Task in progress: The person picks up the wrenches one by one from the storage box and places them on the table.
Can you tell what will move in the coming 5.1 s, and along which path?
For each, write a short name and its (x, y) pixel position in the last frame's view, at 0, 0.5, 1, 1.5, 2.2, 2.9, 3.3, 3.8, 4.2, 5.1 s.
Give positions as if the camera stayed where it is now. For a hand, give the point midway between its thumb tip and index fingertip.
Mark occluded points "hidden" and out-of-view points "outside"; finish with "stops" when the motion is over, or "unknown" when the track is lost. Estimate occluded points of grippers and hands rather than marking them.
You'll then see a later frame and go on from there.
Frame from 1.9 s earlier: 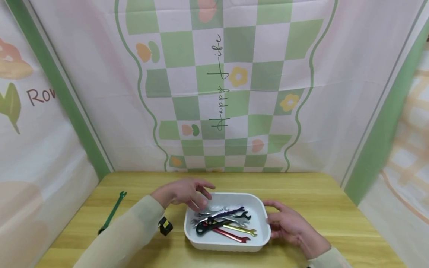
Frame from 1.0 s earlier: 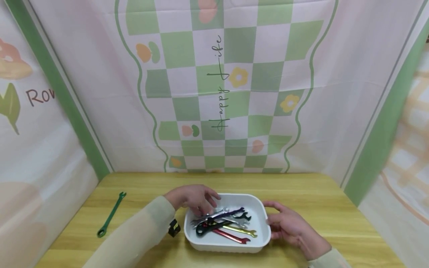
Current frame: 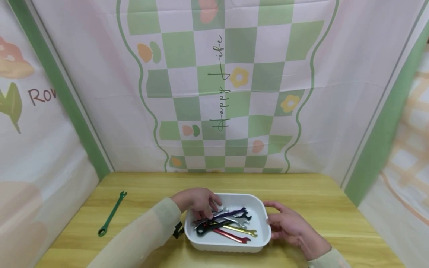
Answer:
small silver open-end wrench: (210, 217) (210, 217) (211, 217) (211, 216) (213, 213) (215, 208) (211, 203) (194, 196) (179, 198) (143, 213)
left hand: (225, 213) (224, 215) (224, 217) (224, 215) (226, 211) (228, 205) (224, 199) (207, 190) (191, 192) (155, 205)

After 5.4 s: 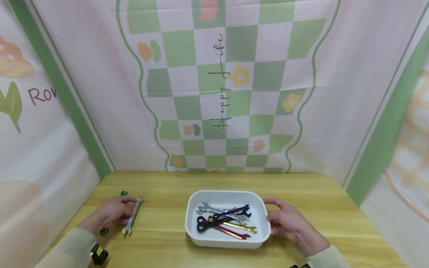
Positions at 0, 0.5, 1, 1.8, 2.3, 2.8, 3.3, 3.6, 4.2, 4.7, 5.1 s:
small silver open-end wrench: (133, 214) (124, 214) (122, 215) stops
left hand: (145, 207) (135, 206) (133, 208) (130, 209) (129, 210) (130, 212) (132, 208) (144, 195) (180, 182) (203, 182) (218, 187)

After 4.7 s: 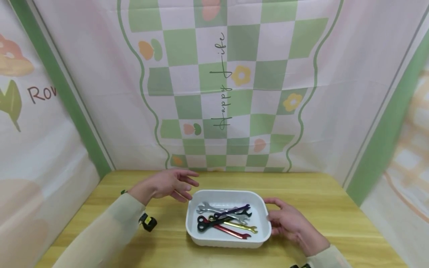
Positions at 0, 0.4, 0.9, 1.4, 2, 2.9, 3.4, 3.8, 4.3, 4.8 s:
purple combination wrench: (233, 211) (233, 211) (233, 211) (233, 211) (233, 211) (233, 211) (235, 211) (236, 208) (238, 204) (235, 195)
left hand: (204, 182) (219, 187) (235, 198) (244, 205) (248, 208) (246, 215) (247, 213) (249, 209) (252, 202) (248, 190)

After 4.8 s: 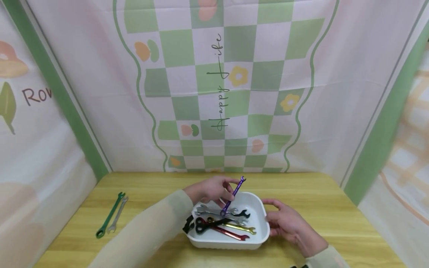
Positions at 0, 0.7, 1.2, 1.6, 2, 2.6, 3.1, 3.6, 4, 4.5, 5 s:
purple combination wrench: (233, 196) (219, 188) (204, 185) (184, 184) (163, 183) (140, 192) (132, 203) (129, 211) (128, 212) stops
left hand: (246, 190) (231, 181) (214, 178) (195, 177) (174, 177) (152, 186) (143, 197) (139, 205) (138, 207) (135, 207) (134, 210)

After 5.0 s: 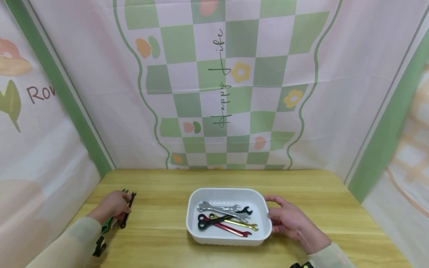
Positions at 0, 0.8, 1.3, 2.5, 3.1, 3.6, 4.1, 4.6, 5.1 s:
left hand: (137, 206) (135, 202) (161, 191) (217, 185) (232, 197) (241, 207) (239, 207) (237, 213) (234, 214)

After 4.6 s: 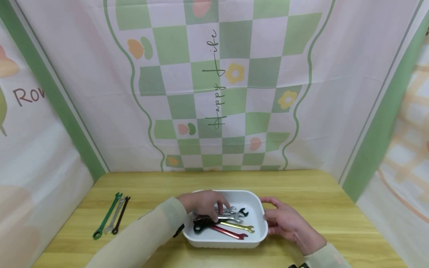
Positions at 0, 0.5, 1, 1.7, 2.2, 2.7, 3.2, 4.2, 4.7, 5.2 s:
large silver open-end wrench: (219, 217) (217, 217) (214, 217) (215, 215) (214, 207) (210, 200) (203, 195) (155, 191) (136, 197) (133, 210)
left hand: (233, 215) (230, 216) (229, 218) (228, 215) (227, 207) (224, 199) (217, 191) (168, 184) (149, 188) (144, 201)

